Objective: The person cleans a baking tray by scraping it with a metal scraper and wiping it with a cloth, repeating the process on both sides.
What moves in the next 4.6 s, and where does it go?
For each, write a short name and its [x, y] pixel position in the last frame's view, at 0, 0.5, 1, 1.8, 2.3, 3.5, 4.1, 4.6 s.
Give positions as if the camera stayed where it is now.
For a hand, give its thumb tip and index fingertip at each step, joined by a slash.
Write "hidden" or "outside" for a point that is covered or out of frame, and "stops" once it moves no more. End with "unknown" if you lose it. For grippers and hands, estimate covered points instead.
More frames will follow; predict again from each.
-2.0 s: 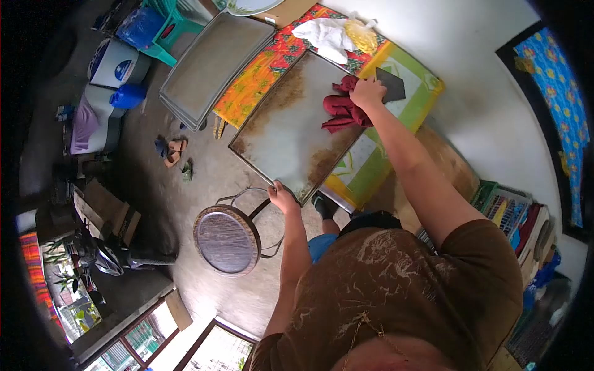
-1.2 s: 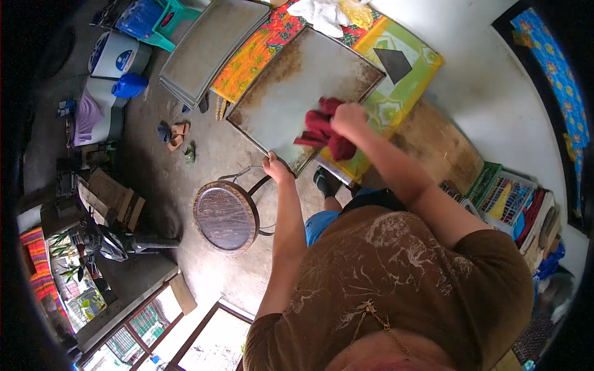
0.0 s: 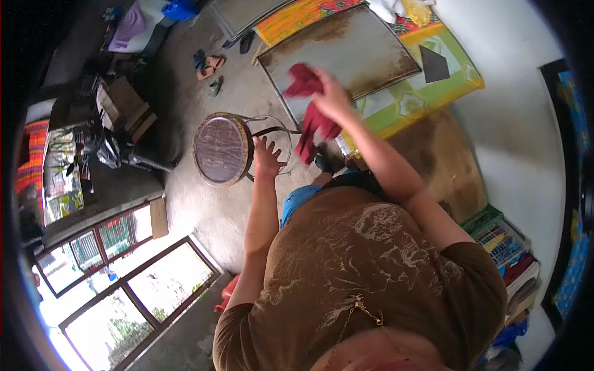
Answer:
stained metal baking tray: [336, 60] [336, 60] [336, 60] [336, 60] [336, 61] [349, 67] [344, 65] [334, 42]
dark red cloth: [311, 107] [264, 154] [247, 140] [365, 35] [284, 56] [407, 90] [432, 97] [486, 98]
left hand: [255, 136]/[265, 137] [262, 149]/[275, 139] [239, 137]/[252, 123] [287, 117]/[282, 110] [289, 124]/[285, 110] [328, 128]/[337, 123] [317, 128]/[333, 116] [282, 75]/[295, 53]
right hand: [313, 91]/[315, 70] [251, 146]/[243, 135] [256, 156]/[243, 130] [353, 39]/[377, 22] [283, 70]/[275, 48] [426, 98]/[427, 76] [459, 108]/[449, 90] [511, 117]/[505, 92]

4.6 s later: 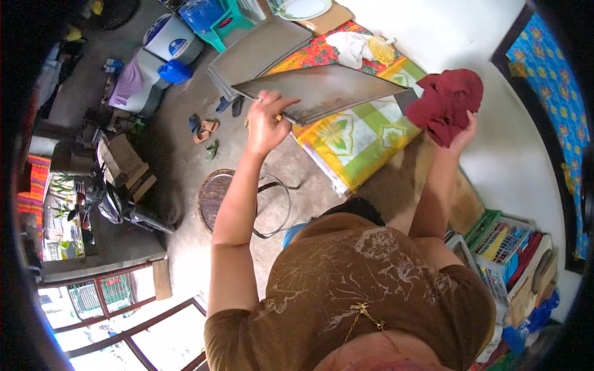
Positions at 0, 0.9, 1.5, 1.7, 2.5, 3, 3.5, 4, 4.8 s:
stained metal baking tray: [320, 91] [285, 79] [267, 112] [270, 101] [261, 100] [296, 112] [285, 142] [295, 132] [306, 137]
dark red cloth: [445, 104] [234, 100] [296, 24] [323, 56] [317, 126] [395, 43] [258, 67] [260, 131] [325, 143]
left hand: [285, 120]/[294, 101] [242, 119]/[235, 104] [242, 156]/[232, 146] [241, 157]/[231, 143] [206, 132]/[207, 128] [256, 167]/[258, 153] [266, 199]/[256, 176] [269, 190]/[250, 169] [254, 182]/[260, 175]
right hand: [468, 109]/[460, 92] [250, 114]/[240, 100] [296, 27]/[306, 18] [313, 55]/[329, 50] [322, 119]/[333, 104] [424, 18]/[410, 7] [263, 24]/[243, 29] [243, 146]/[241, 123] [316, 153]/[326, 136]

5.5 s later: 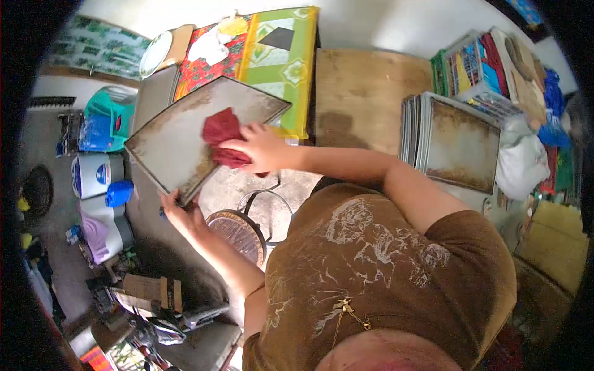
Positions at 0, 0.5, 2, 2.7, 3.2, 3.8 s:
stained metal baking tray: [200, 133] [194, 122] [260, 152] [437, 153] [475, 153] [465, 148]
dark red cloth: [226, 137] [210, 127] [314, 196] [478, 188] [496, 195] [472, 199]
left hand: [172, 189]/[170, 185] [153, 157]/[162, 143] [204, 217]/[206, 197] [387, 190]/[387, 175] [441, 172]/[443, 172] [438, 172]/[440, 178]
right hand: [240, 169]/[226, 145] [216, 153]/[203, 138] [305, 178]/[293, 166] [492, 167]/[478, 163] [512, 187]/[499, 176] [476, 180]/[464, 189]

